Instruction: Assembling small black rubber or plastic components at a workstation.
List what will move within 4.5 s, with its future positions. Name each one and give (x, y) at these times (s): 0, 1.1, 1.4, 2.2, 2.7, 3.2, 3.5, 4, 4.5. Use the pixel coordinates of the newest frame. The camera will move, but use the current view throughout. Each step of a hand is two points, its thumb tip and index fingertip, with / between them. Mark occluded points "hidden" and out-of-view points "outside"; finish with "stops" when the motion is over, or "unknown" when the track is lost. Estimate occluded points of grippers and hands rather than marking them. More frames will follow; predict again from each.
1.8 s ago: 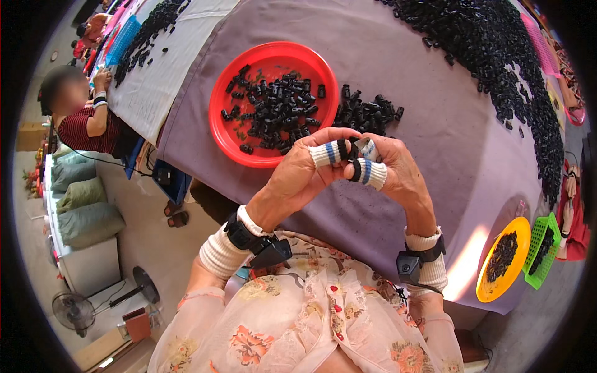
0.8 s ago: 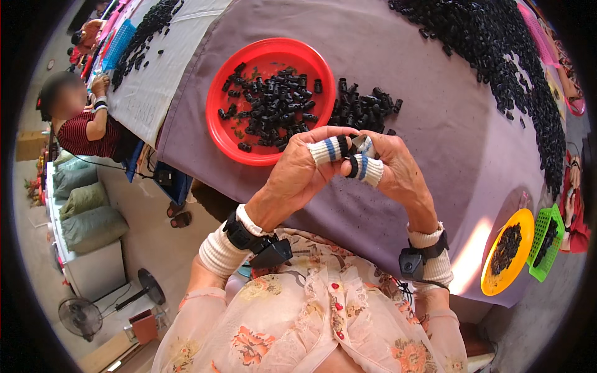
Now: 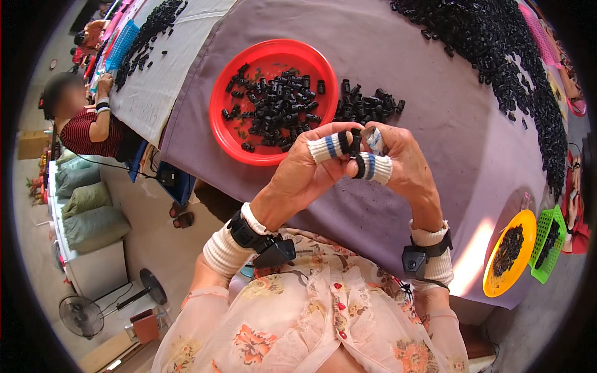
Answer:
small metal trimming blade with taped handle: (372, 138) (372, 137) (367, 138) (375, 136) (378, 136) (385, 141) (419, 137) (385, 142) (383, 143)
small black plastic part: (355, 141) (355, 140) (352, 141) (355, 138) (347, 138) (331, 136) (294, 120) hidden hidden
small black plastic part: hidden hidden hidden hidden hidden hidden (401, 145) (340, 137) (351, 143)
left hand: (337, 132)/(355, 123) (336, 134)/(353, 125) (336, 133)/(352, 125) (336, 130)/(353, 120) (330, 132)/(348, 123) (322, 132)/(337, 123) (283, 112)/(300, 107) (321, 124)/(340, 118) (330, 130)/(346, 125)
right hand: (343, 170)/(366, 155) (344, 164)/(361, 155) (340, 167)/(362, 153) (346, 163)/(364, 154) (346, 160)/(370, 152) (361, 155)/(376, 152) (398, 143)/(406, 144) (355, 152)/(368, 136) (360, 151)/(363, 133)

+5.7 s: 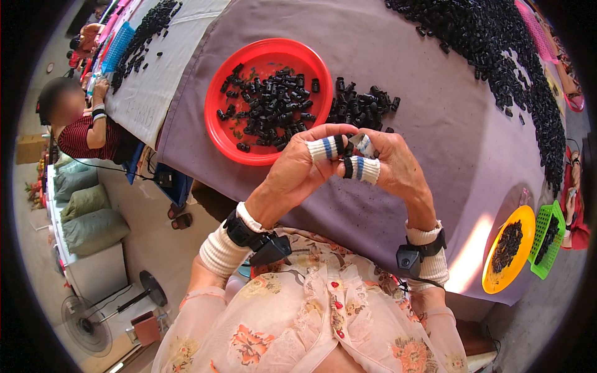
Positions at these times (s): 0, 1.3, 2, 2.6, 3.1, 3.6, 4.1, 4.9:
small metal trimming blade with taped handle: (362, 144) (362, 146) (363, 144) (364, 141) (362, 147) (358, 152) (377, 145) (368, 160)
right hand: (338, 169)/(351, 155) (338, 170)/(347, 153) (339, 169)/(351, 151) (338, 166)/(359, 150) (337, 171)/(354, 158) (335, 171)/(353, 164) (348, 164)/(367, 155) (349, 172)/(355, 154)

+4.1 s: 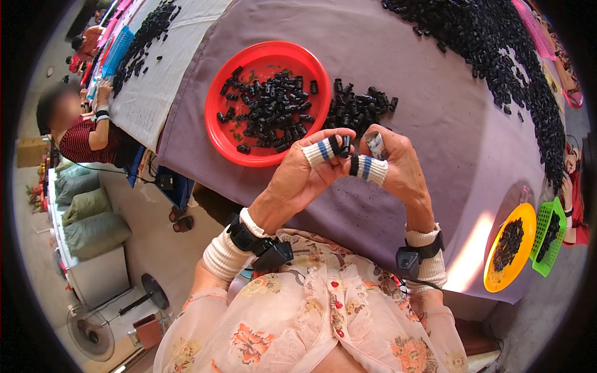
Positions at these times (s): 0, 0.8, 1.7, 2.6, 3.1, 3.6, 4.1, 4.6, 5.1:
small metal trimming blade with taped handle: (375, 145) (367, 160) (361, 170) (379, 172) (402, 147) (413, 148) (395, 132) (367, 132) (364, 135)
small black plastic part: (345, 146) (348, 156) (338, 166) (354, 170) hidden hidden hidden hidden hidden
small black plastic part: hidden hidden hidden hidden (390, 149) (393, 143) (351, 130) (348, 134) (351, 139)
left hand: (330, 137)/(348, 129) (334, 146)/(341, 134) (329, 155)/(334, 147) (342, 164)/(344, 157) (238, 108)/(244, 96) (358, 150)/(364, 143) (331, 120)/(352, 114) (332, 122)/(351, 116) (336, 125)/(353, 120)
right hand: (347, 164)/(365, 155) (347, 172)/(353, 154) (343, 176)/(347, 164) (355, 179)/(361, 169) (400, 154)/(395, 141) (397, 152)/(399, 145) (362, 147)/(379, 141) (338, 164)/(356, 144) (338, 166)/(351, 144)

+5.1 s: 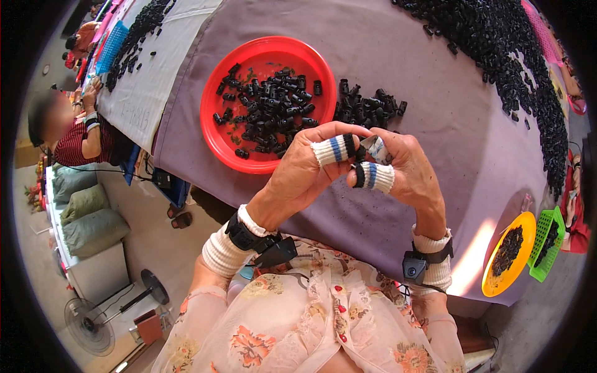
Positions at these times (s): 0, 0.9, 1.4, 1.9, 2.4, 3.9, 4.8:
small metal trimming blade with taped handle: (374, 146) (377, 147) (370, 153) (373, 150) (372, 154) (393, 150) (377, 151)
left hand: (345, 137)/(363, 130) (346, 137)/(365, 131) (344, 137)/(362, 134) (344, 140)/(361, 135) (346, 139)/(364, 135) (332, 133)/(352, 129) (340, 147)/(358, 134)
right hand: (345, 180)/(359, 154) (346, 180)/(368, 160) (343, 180)/(352, 155) (344, 180)/(361, 159) (346, 179)/(357, 161) (360, 161)/(372, 147) (349, 179)/(370, 163)

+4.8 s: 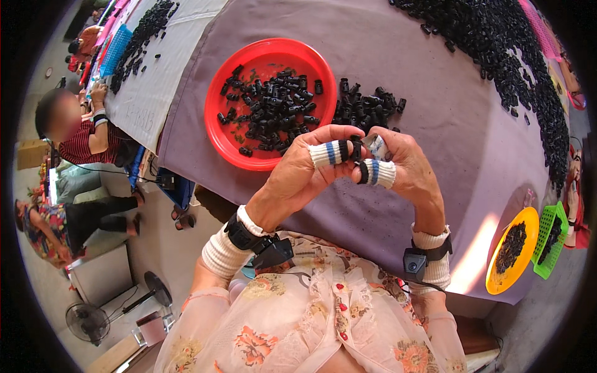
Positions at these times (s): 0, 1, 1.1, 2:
small metal trimming blade with taped handle: (376, 145) (409, 135) (417, 133) (396, 150)
small black plastic part: (356, 148) (334, 139) (335, 139) hidden
left hand: (339, 142)/(357, 130) (319, 134)/(340, 121) (314, 134)/(335, 119) (234, 109)/(235, 93)
right hand: (349, 172)/(369, 158) (384, 146)/(396, 146) (392, 141)/(403, 143) (375, 157)/(386, 148)

